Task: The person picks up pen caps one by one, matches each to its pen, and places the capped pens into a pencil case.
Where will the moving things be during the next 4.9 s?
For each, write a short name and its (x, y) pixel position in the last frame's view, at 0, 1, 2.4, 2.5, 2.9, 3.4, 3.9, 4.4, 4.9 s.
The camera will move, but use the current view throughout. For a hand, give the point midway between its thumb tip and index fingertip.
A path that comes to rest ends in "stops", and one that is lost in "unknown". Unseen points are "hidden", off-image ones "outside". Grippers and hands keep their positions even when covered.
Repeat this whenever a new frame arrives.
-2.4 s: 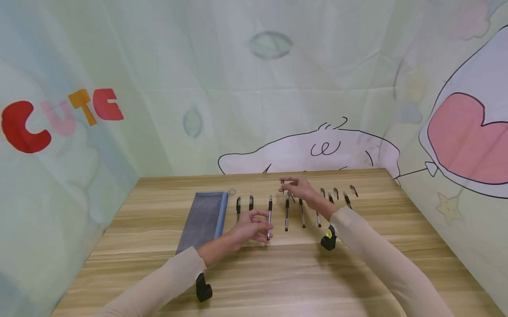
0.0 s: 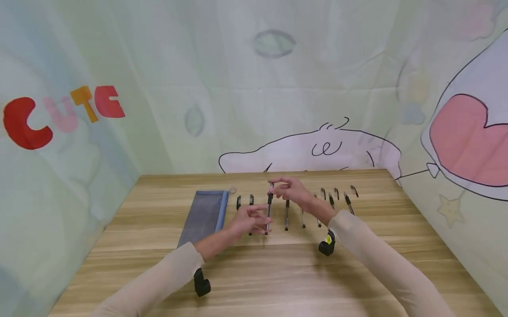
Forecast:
black gel pen: (287, 213) (287, 213) (287, 213) (287, 213) (287, 213) (287, 213) (286, 213) (284, 212) (277, 213)
black pen cap: (271, 188) (265, 192) (265, 199) stops
left hand: (260, 212) (255, 214) (257, 214) (257, 214) (265, 210) (277, 210) (279, 209) (276, 208) (269, 210)
right hand: (261, 185) (273, 191) (287, 195) (288, 195) (293, 197) stops

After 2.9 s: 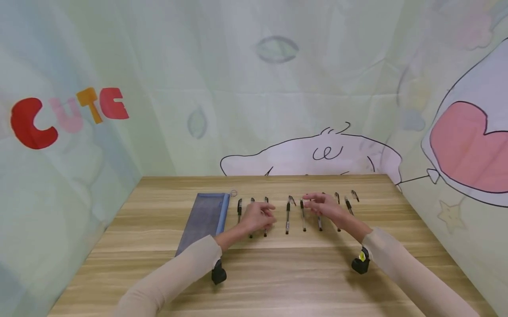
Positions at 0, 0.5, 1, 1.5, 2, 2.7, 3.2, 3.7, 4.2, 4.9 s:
black gel pen: (287, 217) (287, 217) (287, 216) (285, 215) (278, 216) (271, 219) (271, 218) (274, 221) (275, 222) (279, 222)
black pen cap: (292, 200) (292, 200) (292, 200) (292, 200) (292, 200) (292, 200) (292, 200) (291, 197) (288, 196) (283, 194)
left hand: (266, 213) (278, 213) (280, 212) (277, 211) (270, 212) (263, 217) (263, 214) (266, 219) (267, 220) (271, 221)
right hand: (294, 200) (297, 201) (297, 202) (299, 202) (295, 201) (288, 196) (285, 195) (281, 198) (277, 197) (273, 196)

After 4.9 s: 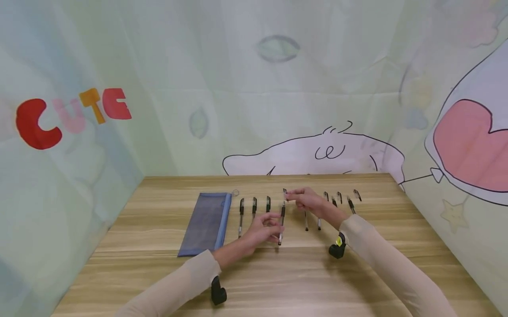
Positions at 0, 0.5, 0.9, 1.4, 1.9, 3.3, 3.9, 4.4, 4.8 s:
right hand: (275, 195) (273, 196) (274, 197) (274, 199) (275, 199) (284, 200) (291, 202) (296, 202) (301, 202)

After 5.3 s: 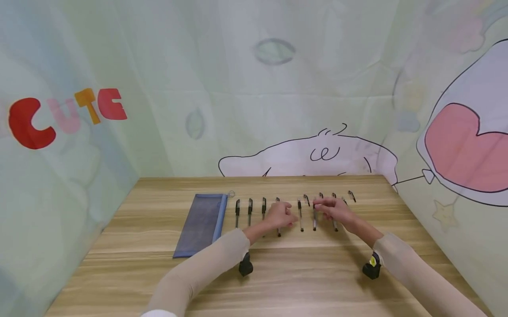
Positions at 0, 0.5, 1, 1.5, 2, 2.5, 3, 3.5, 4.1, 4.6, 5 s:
black gel pen: (300, 215) (301, 215) (297, 214) (294, 215) (284, 215) (272, 217) stops
left hand: (285, 211) (293, 220) (289, 217) (286, 214) (275, 214) (264, 216) stops
right hand: (304, 204) (306, 204) (304, 205) (305, 206) (304, 203) (303, 200) (304, 197) (303, 193) (296, 197) (293, 197) (289, 194)

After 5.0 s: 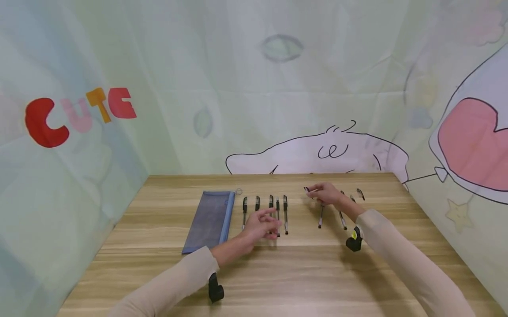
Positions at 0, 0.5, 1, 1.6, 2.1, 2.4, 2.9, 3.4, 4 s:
black gel pen: (278, 217) (286, 216) (288, 216) stops
black pen cap: (307, 190) (302, 189) (292, 189) stops
left hand: (269, 215) (277, 213) stops
right hand: (297, 192) (290, 190) (282, 186) (282, 187) (279, 190) (279, 189) (278, 189) (280, 190) (289, 191)

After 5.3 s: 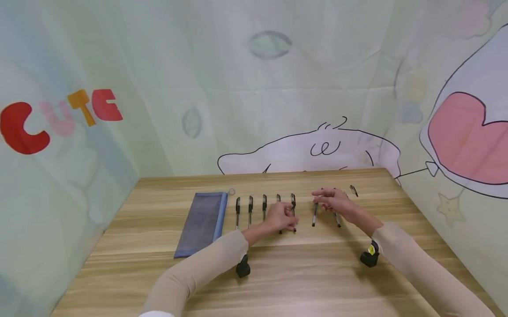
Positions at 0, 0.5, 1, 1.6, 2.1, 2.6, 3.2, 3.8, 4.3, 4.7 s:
black gel pen: (315, 211) (315, 211) (315, 211) (316, 210) (309, 201) (289, 207) (271, 212) (272, 216) (275, 216) (278, 216)
black pen cap: (323, 192) (323, 192) (323, 192) (323, 192) (323, 192) (323, 192) (323, 193) (320, 190) (313, 188) (304, 186)
left hand: (286, 212) (290, 206) (304, 208) (306, 212) (300, 201) (281, 206) (263, 212) (265, 216) (267, 217) (271, 217)
right hand: (304, 195) (308, 196) (315, 197) (321, 199) (322, 201) (317, 201) (314, 192) (310, 190) (305, 188) (296, 186)

